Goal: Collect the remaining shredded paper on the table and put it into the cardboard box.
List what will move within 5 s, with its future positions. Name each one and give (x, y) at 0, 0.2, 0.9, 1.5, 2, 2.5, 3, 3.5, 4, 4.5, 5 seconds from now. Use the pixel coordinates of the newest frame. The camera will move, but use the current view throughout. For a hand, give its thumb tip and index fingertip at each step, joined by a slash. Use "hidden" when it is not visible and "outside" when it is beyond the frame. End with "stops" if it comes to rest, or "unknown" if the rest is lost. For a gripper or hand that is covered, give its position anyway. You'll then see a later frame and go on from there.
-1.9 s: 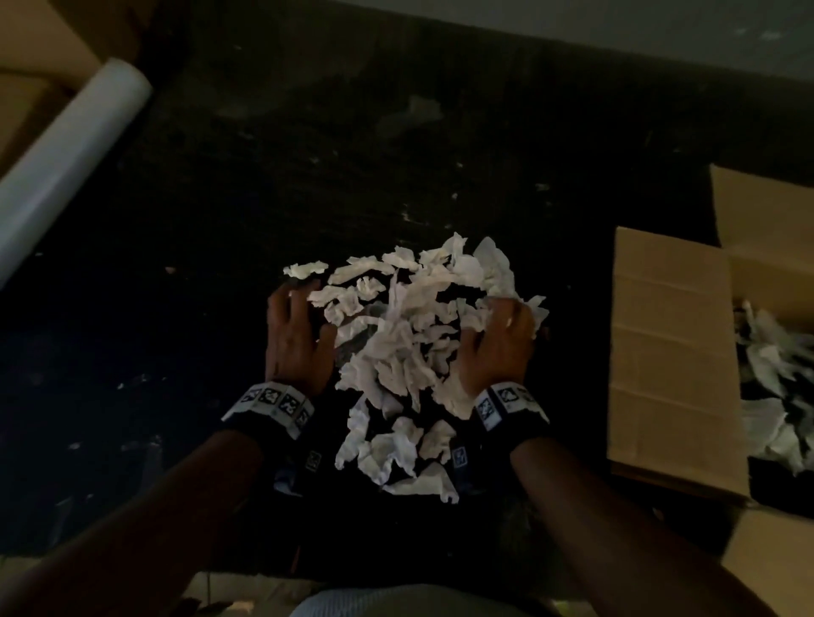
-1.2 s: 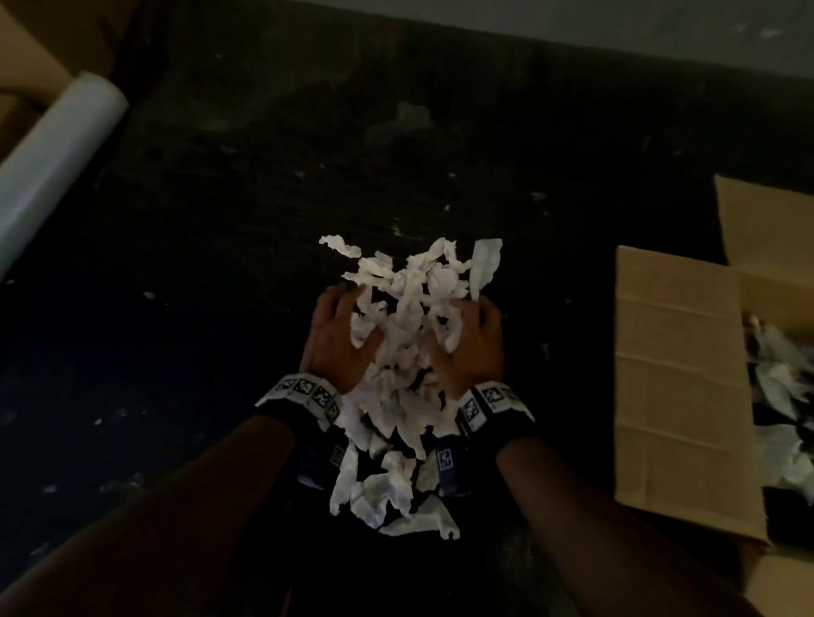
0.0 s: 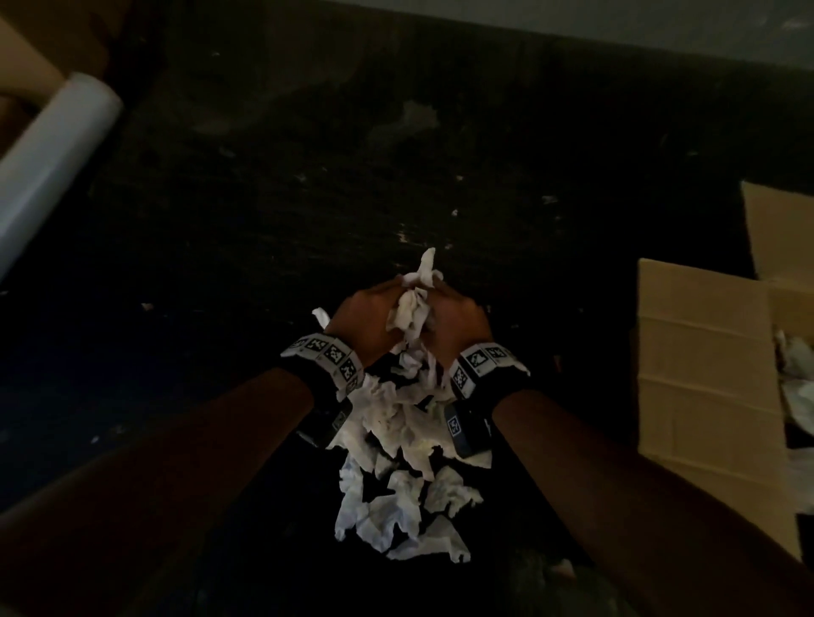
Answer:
large bunch of shredded white paper: (410, 354) (410, 366) (398, 415) (397, 406) (393, 427) (390, 404) (397, 410) (397, 411) (394, 415) (395, 419) (392, 412)
left hand: (410, 316)/(417, 281) (410, 344)/(416, 308) (393, 486)/(384, 393) (399, 399)/(380, 341) (414, 528)/(376, 384) (421, 476)/(385, 369) (400, 444)/(386, 381) (390, 443)/(380, 377) (392, 440)/(374, 374) (394, 445)/(383, 377) (372, 441)/(394, 379)
right hand: (414, 312)/(420, 268) (412, 341)/(413, 296) (415, 488)/(411, 414) (424, 395)/(449, 349) (415, 508)/(420, 376) (379, 455)/(401, 359) (397, 426)/(410, 370) (407, 425)/(413, 369) (403, 432)/(402, 372) (404, 437)/(404, 380) (407, 429)/(401, 385)

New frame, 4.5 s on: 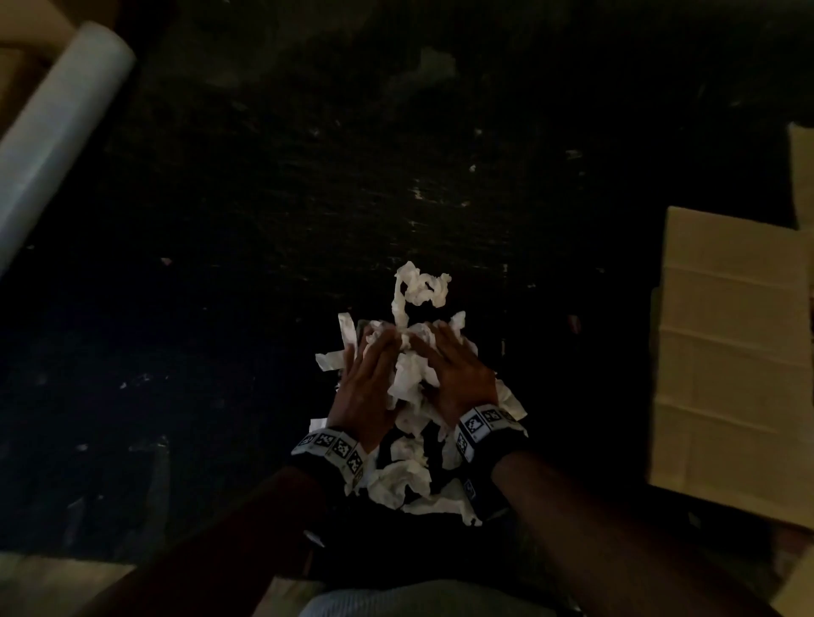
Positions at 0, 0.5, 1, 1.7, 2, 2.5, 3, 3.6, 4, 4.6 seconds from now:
large bunch of shredded white paper: (408, 374) (405, 367) (408, 345) outside outside outside outside outside stops
left hand: (407, 399)/(396, 332) (385, 394)/(407, 332) (390, 375)/(405, 313) outside outside outside (783, 415)/(784, 354) outside outside (431, 566)/(383, 452)
right hand: (416, 392)/(418, 336) (419, 385)/(414, 341) (421, 362)/(416, 312) outside outside outside outside outside outside (483, 556)/(489, 427)

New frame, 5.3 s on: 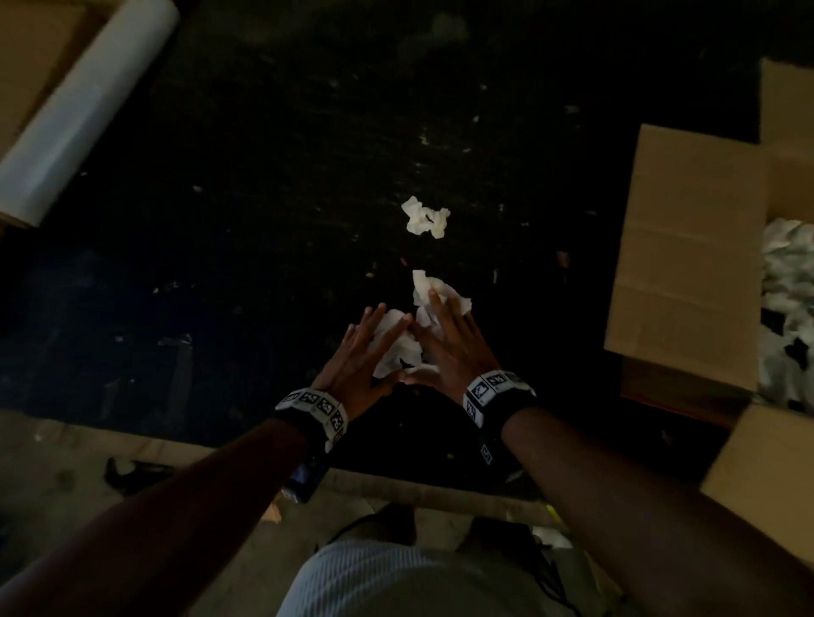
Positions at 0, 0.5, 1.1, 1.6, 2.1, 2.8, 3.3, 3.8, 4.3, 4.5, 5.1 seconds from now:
large bunch of shredded white paper: (791, 299) (791, 299) (791, 299) (791, 299) (791, 299) (791, 299) (791, 299) outside outside outside outside
small wad of white paper scraps: (392, 343) (393, 312) (359, 210) (363, 230) (352, 210) (693, 86) outside hidden hidden hidden hidden
small wad of white paper scraps: (438, 305) (436, 287) (404, 160) (410, 188) (409, 145) outside outside hidden hidden hidden hidden
left hand: (405, 372)/(407, 317) (373, 327)/(398, 305) (346, 226)/(361, 197) (350, 250)/(368, 220) (336, 235)/(358, 198) (633, 127)/(722, 53) outside outside (721, 334)/(742, 282) (706, 343)/(734, 277) outside
right hand: (402, 373)/(406, 313) (444, 329)/(426, 304) (414, 204)/(400, 179) (416, 243)/(400, 216) (420, 202)/(400, 165) (793, 145)/outside outside outside (789, 349)/(802, 276) (792, 331)/outside outside

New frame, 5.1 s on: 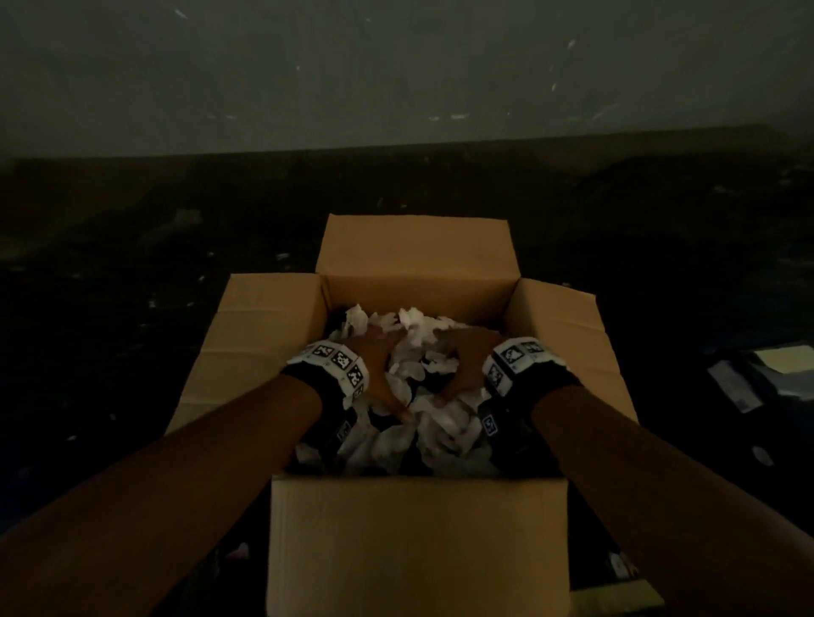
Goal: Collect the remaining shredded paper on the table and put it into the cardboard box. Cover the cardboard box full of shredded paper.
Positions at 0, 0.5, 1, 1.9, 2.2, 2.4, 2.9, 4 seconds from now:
brown cardboard box with flaps: (417, 388) (419, 392) (422, 424) (421, 385) (421, 375) (421, 373) (423, 369) (365, 401)
left hand: (412, 419)/(408, 323) (259, 388)/(226, 335) (187, 347)/(191, 296) (278, 477)/(303, 448) (330, 442)/(310, 364) (367, 448)/(372, 392) (367, 449)/(372, 392) (290, 436)/(243, 364)
right hand: (427, 402)/(433, 334) (574, 399)/(607, 351) (675, 385)/(692, 319) (553, 477)/(538, 418) (514, 449)/(569, 365) (516, 437)/(549, 344) (490, 244)/(541, 224) (443, 419)/(468, 345)

